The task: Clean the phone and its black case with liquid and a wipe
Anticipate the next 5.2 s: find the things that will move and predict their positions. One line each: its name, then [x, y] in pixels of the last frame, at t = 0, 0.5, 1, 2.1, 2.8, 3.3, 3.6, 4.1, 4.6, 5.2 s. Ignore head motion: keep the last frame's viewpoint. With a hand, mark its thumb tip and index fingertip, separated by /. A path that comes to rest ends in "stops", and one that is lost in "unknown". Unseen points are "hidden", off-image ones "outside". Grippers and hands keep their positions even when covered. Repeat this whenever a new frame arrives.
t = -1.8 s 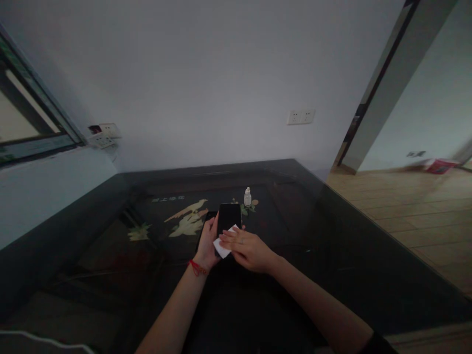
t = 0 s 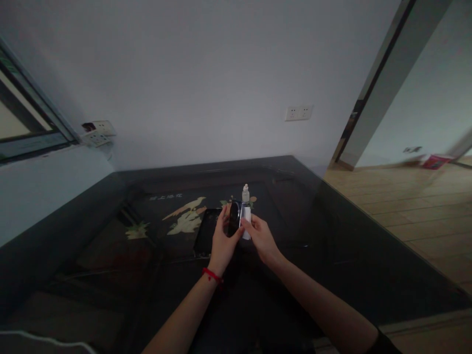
blue smartphone: [235, 226] [241, 235] [243, 240] [224, 228] [233, 237] [229, 233] [214, 223] [228, 231] [218, 226] [229, 233]
white wipe: [246, 220] [252, 214] [243, 210] [230, 222] [231, 222] [224, 234] [222, 242] [228, 227] [226, 236] [268, 211]
left hand: [243, 230]/[228, 208] [226, 218]/[243, 217] [232, 224]/[249, 223] [211, 215]/[230, 210] [225, 218]/[243, 218] [219, 217]/[240, 217] [202, 213]/[222, 207] [216, 216]/[236, 214] [208, 214]/[228, 210] [218, 216]/[234, 212]
right hand: [240, 220]/[236, 219] [246, 217]/[244, 215] [250, 217]/[240, 208] [238, 230]/[227, 221] [236, 231]/[223, 220] [229, 243]/[216, 239] [229, 248]/[216, 248] [236, 233]/[223, 229] [236, 244]/[224, 242] [270, 207]/[266, 207]

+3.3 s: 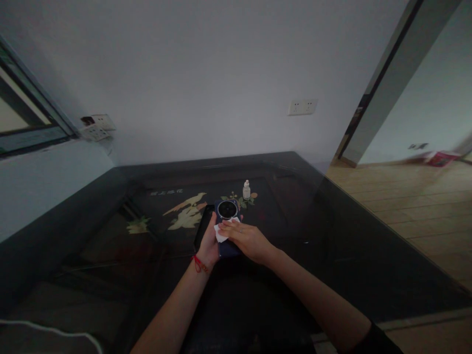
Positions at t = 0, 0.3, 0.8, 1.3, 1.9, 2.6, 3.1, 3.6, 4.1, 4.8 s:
blue smartphone: [229, 229] [215, 219] [228, 227] [218, 222] [229, 229] [239, 224] [250, 221] [250, 218] [244, 221] [239, 224]
black phone case: [204, 226] [204, 226] [204, 226] [204, 226] [204, 226] [204, 226] [211, 227] [222, 222] [230, 225] [236, 224]
white wipe: [224, 230] [223, 238] [228, 222] [228, 232] [269, 208] [276, 219] stops
left hand: [219, 212]/[240, 213] [202, 208]/[223, 203] [216, 212]/[236, 210] [208, 210]/[228, 206] [218, 212]/[234, 208] [226, 212]/[223, 202] [202, 225]/[201, 218] [215, 218]/[215, 211] [234, 221]/[225, 208] [239, 222]/[226, 210]
right hand: [229, 239]/[216, 235] [229, 244]/[216, 243] [236, 229]/[223, 225] [236, 240]/[223, 238] [271, 203]/[267, 203] [243, 217]/[238, 209] [252, 213]/[251, 209] [252, 211]/[252, 205] [246, 218]/[249, 201] [241, 223]/[244, 205]

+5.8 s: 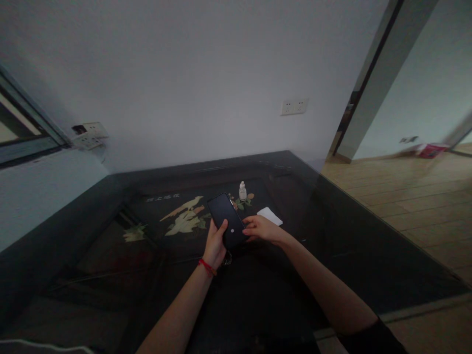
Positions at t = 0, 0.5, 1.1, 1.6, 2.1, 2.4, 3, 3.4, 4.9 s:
blue smartphone: [228, 221] [227, 221] [239, 236] [241, 233] [251, 225] [250, 226] [243, 227] stops
black phone case: [228, 222] [227, 222] [239, 236] [241, 233] [251, 225] [250, 226] [243, 227] stops
left hand: [228, 219]/[222, 211] [227, 219]/[222, 211] [241, 235]/[240, 216] [238, 232]/[239, 220] [244, 239]/[240, 224] [248, 251]/[241, 219] [243, 249]/[234, 226] [243, 247]/[234, 226] [234, 233]/[235, 225]
right hand: [241, 235]/[238, 229] [239, 234]/[240, 227] [252, 212]/[248, 212] [253, 209]/[251, 209] [264, 203]/[260, 203] [260, 204]/[258, 204] [247, 205]/[246, 207] [260, 205]/[260, 201] [240, 201]/[242, 196]

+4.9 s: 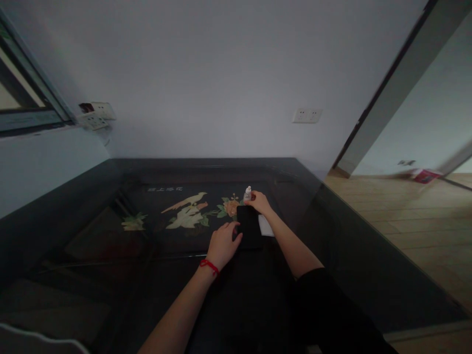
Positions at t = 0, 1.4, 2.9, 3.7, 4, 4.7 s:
left hand: [240, 234]/[241, 226] [233, 229]/[235, 229] [246, 249]/[240, 217] [245, 247]/[238, 217] [245, 247]/[240, 217] [236, 229]/[237, 222]
right hand: [245, 202]/[247, 198] [279, 219]/[280, 221] [259, 227]/[255, 217] [259, 228]/[254, 217] [259, 228]/[254, 217] [265, 223]/[257, 219]

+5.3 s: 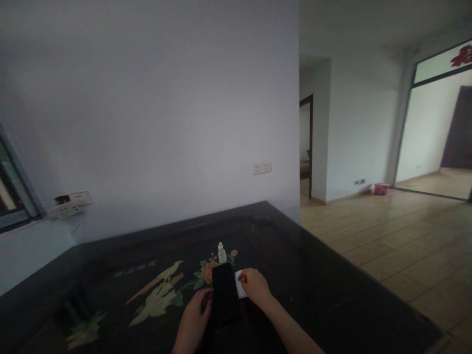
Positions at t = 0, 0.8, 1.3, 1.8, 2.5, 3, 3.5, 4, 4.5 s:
right hand: [245, 281]/[238, 280] [240, 281]/[235, 276] [245, 274]/[238, 269] [251, 275]/[243, 273] [237, 287]/[232, 276] [237, 284]/[230, 272] [235, 284]/[231, 274] [236, 286]/[231, 277] [237, 285]/[231, 279]

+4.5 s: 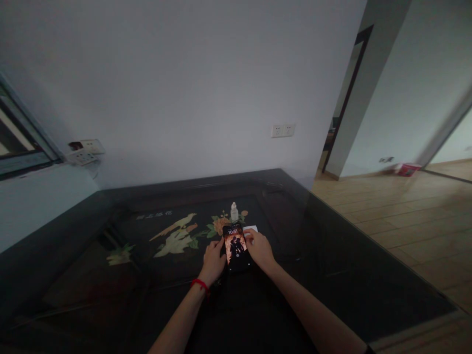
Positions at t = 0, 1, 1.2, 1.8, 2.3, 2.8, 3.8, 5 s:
blue smartphone: [237, 247] [232, 249] [236, 245] [235, 251] [229, 252] [221, 255] [228, 254] [236, 265]
black phone case: [237, 247] [231, 248] [234, 245] [232, 251] [228, 251] [222, 253] [225, 254] [232, 265]
left hand: [222, 255]/[225, 238] [228, 236]/[221, 227] [231, 235]/[226, 222] [231, 238]/[227, 224] [228, 237]/[227, 228] [227, 241]/[226, 231] [228, 245]/[228, 237] [238, 262]/[236, 254]
right hand: [248, 240]/[242, 234] [247, 235]/[241, 228] [250, 227]/[244, 220] [250, 235]/[241, 229] [248, 238]/[238, 228] [246, 241]/[237, 235] [250, 246]/[238, 238] [253, 251]/[243, 249]

